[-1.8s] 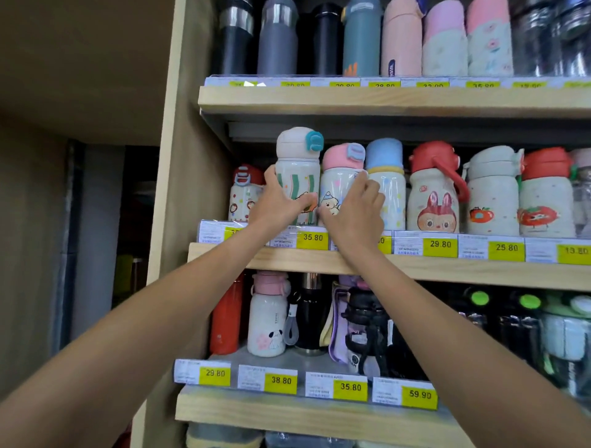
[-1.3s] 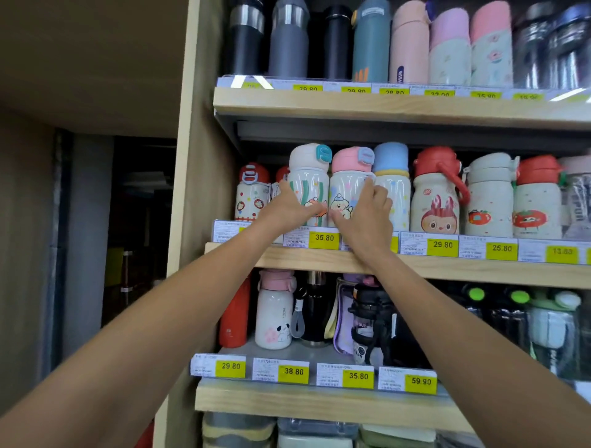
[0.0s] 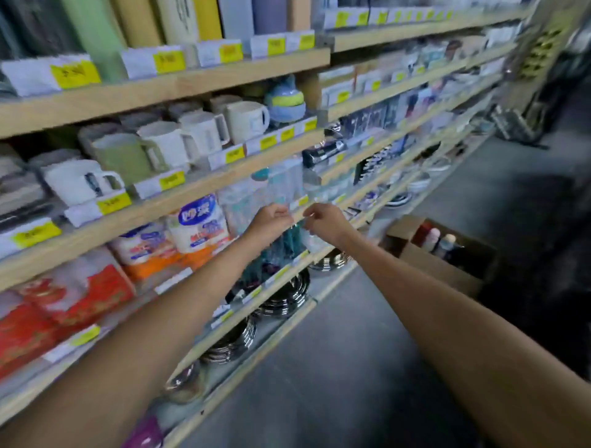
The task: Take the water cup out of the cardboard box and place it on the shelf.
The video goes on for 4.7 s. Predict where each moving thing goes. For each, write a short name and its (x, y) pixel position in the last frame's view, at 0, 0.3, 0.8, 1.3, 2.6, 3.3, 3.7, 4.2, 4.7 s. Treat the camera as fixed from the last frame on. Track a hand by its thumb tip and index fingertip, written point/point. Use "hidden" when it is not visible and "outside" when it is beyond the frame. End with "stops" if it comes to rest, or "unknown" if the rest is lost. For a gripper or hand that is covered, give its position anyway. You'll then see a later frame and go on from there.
black thermos with silver cap: (459, 253) (459, 253) (459, 253) (459, 253) (462, 253) (469, 253) (474, 229) (466, 191) (430, 186)
left hand: (290, 218)/(288, 212) (361, 235)/(358, 231) (429, 214)/(424, 212) (474, 201)/(468, 199) (457, 256)/(455, 251) (462, 253)/(460, 251) (471, 231)/(469, 229) (472, 192)/(465, 190) (443, 185)/(430, 184)
right hand: (307, 223)/(303, 223) (380, 244)/(377, 250) (439, 222)/(436, 225) (489, 208)/(487, 211) (459, 255)/(467, 253) (462, 252)/(469, 251) (472, 225)/(474, 223) (467, 185)/(463, 185) (432, 179)/(428, 184)

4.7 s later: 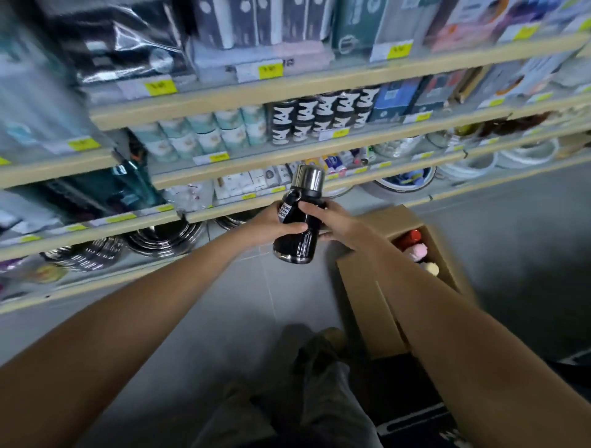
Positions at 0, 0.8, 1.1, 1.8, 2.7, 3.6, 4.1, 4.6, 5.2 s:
black thermos with silver cap: (300, 214) outside outside hidden hidden hidden hidden hidden hidden
left hand: (307, 229)/(305, 210) outside outside unknown
right hand: (296, 206)/(296, 209) outside outside unknown

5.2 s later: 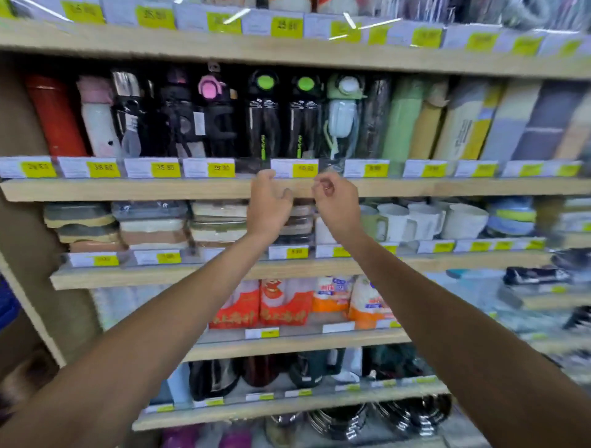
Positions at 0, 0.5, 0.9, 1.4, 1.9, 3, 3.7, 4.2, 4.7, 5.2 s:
left hand: (286, 191)/(275, 176) (489, 304)/(481, 297) outside outside outside outside outside outside outside outside
right hand: (318, 186)/(314, 183) (514, 309)/(506, 306) outside outside outside outside outside outside outside outside

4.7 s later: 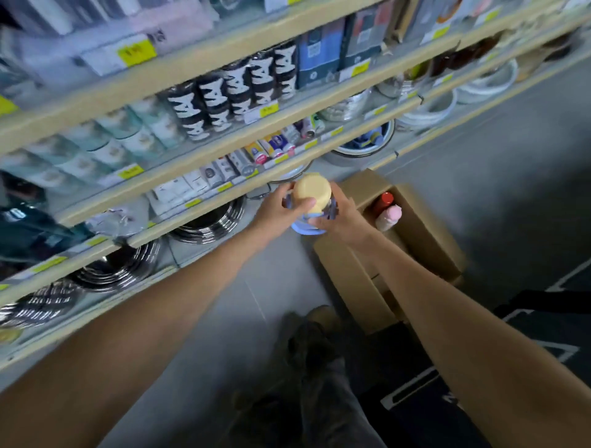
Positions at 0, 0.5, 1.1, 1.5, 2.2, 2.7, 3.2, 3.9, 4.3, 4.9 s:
white bottle with yellow lid and blue handle: (310, 202) outside outside outside hidden hidden hidden hidden hidden hidden
left hand: (316, 202)/(304, 190) outside outside outside unknown
right hand: (311, 223)/(318, 195) outside outside unknown

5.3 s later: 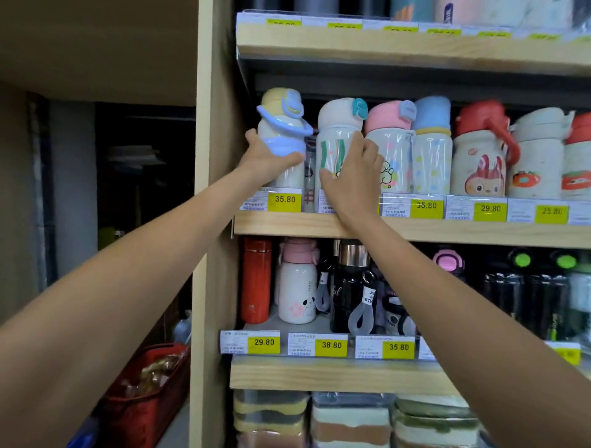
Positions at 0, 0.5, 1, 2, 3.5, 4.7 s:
left hand: (302, 152)/(260, 136) (298, 159)/(262, 134) (313, 222)/(305, 195) outside outside outside
right hand: (327, 167)/(357, 132) (326, 168)/(356, 135) (366, 222)/(375, 188) outside unknown

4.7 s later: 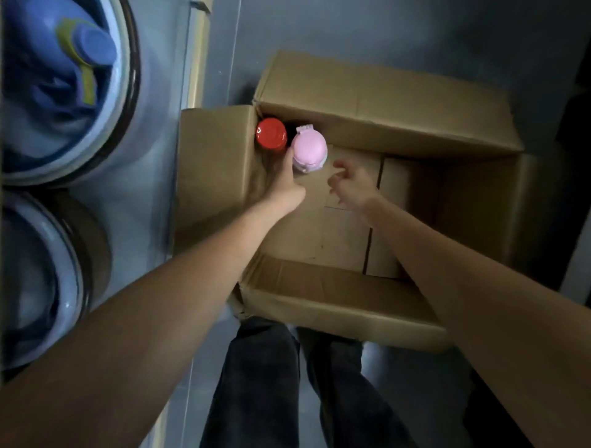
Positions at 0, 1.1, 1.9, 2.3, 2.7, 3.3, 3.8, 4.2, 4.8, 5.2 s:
white bottle with pink flip lid: (309, 151) (346, 204) hidden hidden hidden hidden hidden hidden hidden hidden
left hand: (298, 190)/(293, 148) (331, 218)/(321, 186) unknown
right hand: (334, 181)/(333, 165) (334, 218)/(342, 176) unknown

